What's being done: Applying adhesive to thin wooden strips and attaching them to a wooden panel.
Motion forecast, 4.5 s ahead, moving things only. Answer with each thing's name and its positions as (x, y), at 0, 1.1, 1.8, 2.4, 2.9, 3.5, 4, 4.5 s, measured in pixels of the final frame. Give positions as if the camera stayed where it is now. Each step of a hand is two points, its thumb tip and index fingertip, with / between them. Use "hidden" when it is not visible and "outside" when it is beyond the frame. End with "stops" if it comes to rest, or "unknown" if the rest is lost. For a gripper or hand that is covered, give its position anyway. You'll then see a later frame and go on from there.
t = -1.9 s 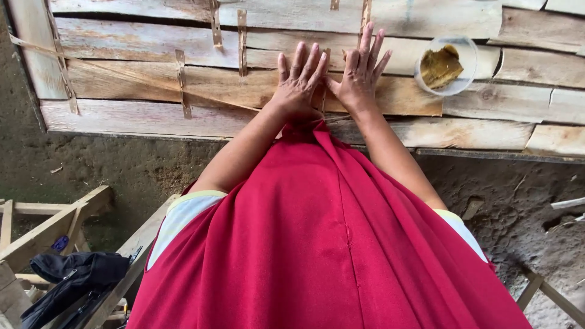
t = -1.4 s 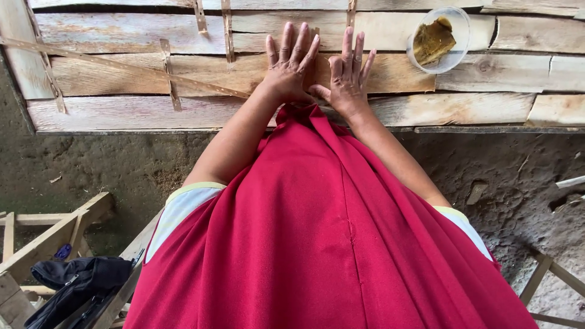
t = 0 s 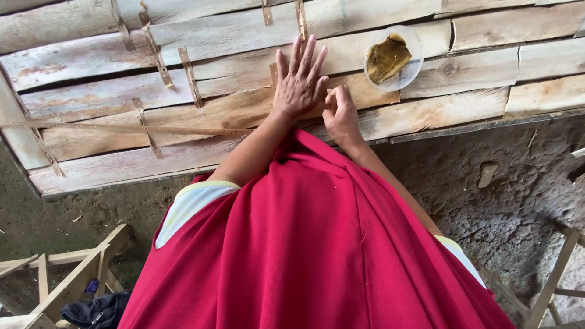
long perforated brown tape strip: (174, 131) (183, 150) (185, 172) (226, 166) (279, 140) (270, 125) (291, 107) (313, 116)
left hand: (327, 78)/(325, 47) (271, 96)/(283, 84) (281, 128)/(277, 139) (332, 121)/(327, 137) (388, 87)/(382, 107) (374, 82)/(372, 71) (386, 70)/(391, 64) (433, 56)/(441, 40)
right hand: (333, 110)/(332, 104) (322, 112)/(322, 110) (320, 74)/(322, 69) (465, 97)/(468, 70) (536, 36)/(581, 1) (369, 101)/(379, 64) (365, 100)/(376, 63) (373, 101)/(379, 67)

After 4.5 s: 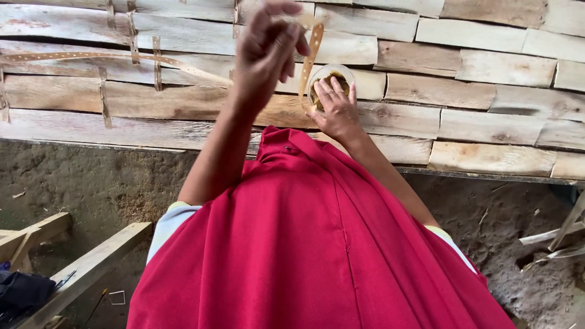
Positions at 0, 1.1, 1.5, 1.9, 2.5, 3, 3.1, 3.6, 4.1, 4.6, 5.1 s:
long perforated brown tape strip: (219, 80) (233, 83) (237, 69) (229, 18) outside (237, 25) (237, 20) (244, 45) (244, 41) (241, 42) (238, 33)
left hand: (295, 27)/(298, 15) outside outside outside outside outside outside outside outside outside outside
right hand: (306, 110)/(316, 83) outside outside outside outside outside outside outside stops

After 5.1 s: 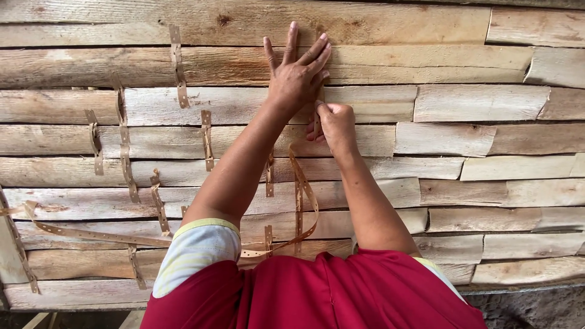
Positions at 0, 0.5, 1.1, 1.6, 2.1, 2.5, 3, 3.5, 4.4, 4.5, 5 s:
long perforated brown tape strip: (292, 241) (293, 242) (294, 241) (278, 173) (279, 148) (280, 143) (283, 158) (284, 155) (282, 157) (282, 157) (278, 161)
left hand: (327, 74)/(331, 44) (329, 77)/(332, 43) (325, 99)/(331, 45) (329, 99)/(328, 31) (328, 98)/(315, 26) (327, 98)/(316, 26) (328, 101)/(320, 28) (328, 98)/(322, 30) (330, 100)/(320, 30) (328, 101)/(320, 30) (334, 110)/(319, 24)
right hand: (316, 102)/(309, 121) (316, 100)/(309, 118) (312, 101)/(308, 120) (376, 43)/(406, 37) (320, 42)/(377, 5) (320, 17)/outside (319, 57)/outside (318, 83)/(345, 13) (322, 26)/outside (328, 41)/outside (317, 98)/(352, 45)

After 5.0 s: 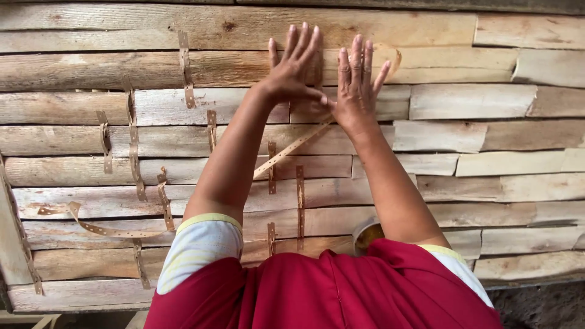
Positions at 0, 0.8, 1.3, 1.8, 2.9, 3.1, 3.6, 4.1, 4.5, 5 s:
long perforated brown tape strip: (279, 157) (296, 308) (291, 282) (296, 286) (296, 325) (291, 285) (286, 253) (283, 247) (282, 246) (279, 241)
left hand: (331, 107)/(315, 28) (387, 281)/(380, 293) (379, 271)/(378, 285) (367, 257)/(369, 267) (342, 273)/(342, 239) (299, 170)/(319, 153) (292, 78)/(292, 75) (292, 79)/(287, 75) (291, 82)/(282, 60) (291, 96)/(297, 83)
right hand: (314, 98)/(346, 46) (478, 245)/(492, 226) (464, 210)/(458, 186) (384, 275)/(380, 269) (348, 231)/(339, 223) (317, 190)/(315, 195) (289, 148)/(289, 153) (284, 145)/(284, 150) stops

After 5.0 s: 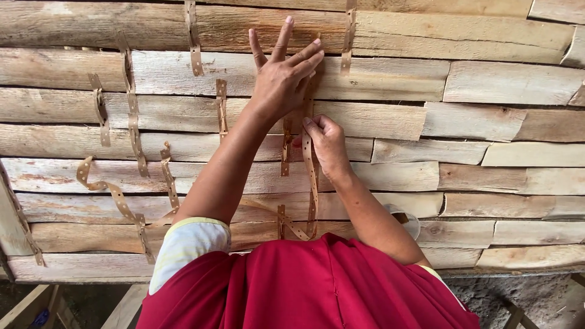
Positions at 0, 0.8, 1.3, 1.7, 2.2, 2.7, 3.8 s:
long perforated brown tape strip: (294, 229) (294, 228) (293, 224) (292, 227) (310, 185) (284, 167) (297, 212)
left hand: (316, 69)/(324, 53) (315, 93)/(322, 54) (313, 114)/(323, 53) (316, 113)/(324, 52) (315, 113)/(316, 39) (313, 111)/(309, 35) (326, 107)/(326, 49)
right hand: (303, 120)/(303, 130) (303, 119)/(307, 133) (306, 119)/(311, 134) (305, 116)/(303, 119) (339, 60)/(370, 63) (304, 33)/(349, 14) (303, 121)/(334, 96)

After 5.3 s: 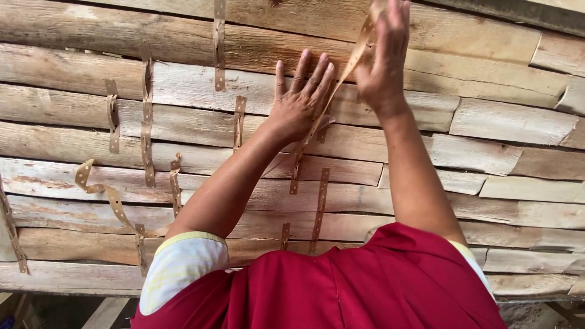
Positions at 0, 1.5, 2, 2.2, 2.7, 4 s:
long perforated brown tape strip: (294, 155) (280, 181) (278, 300) (300, 328) (286, 294) outside
left hand: (337, 117)/(332, 65) (302, 103)/(331, 65) (398, 267)/(402, 256) (386, 293)/(383, 297) (386, 282)/(382, 297) outside
right hand: (373, 56)/(376, 3) (315, 153)/(350, 118) (472, 325)/(454, 293) (505, 305)/(475, 283) (468, 227)/(461, 211) outside

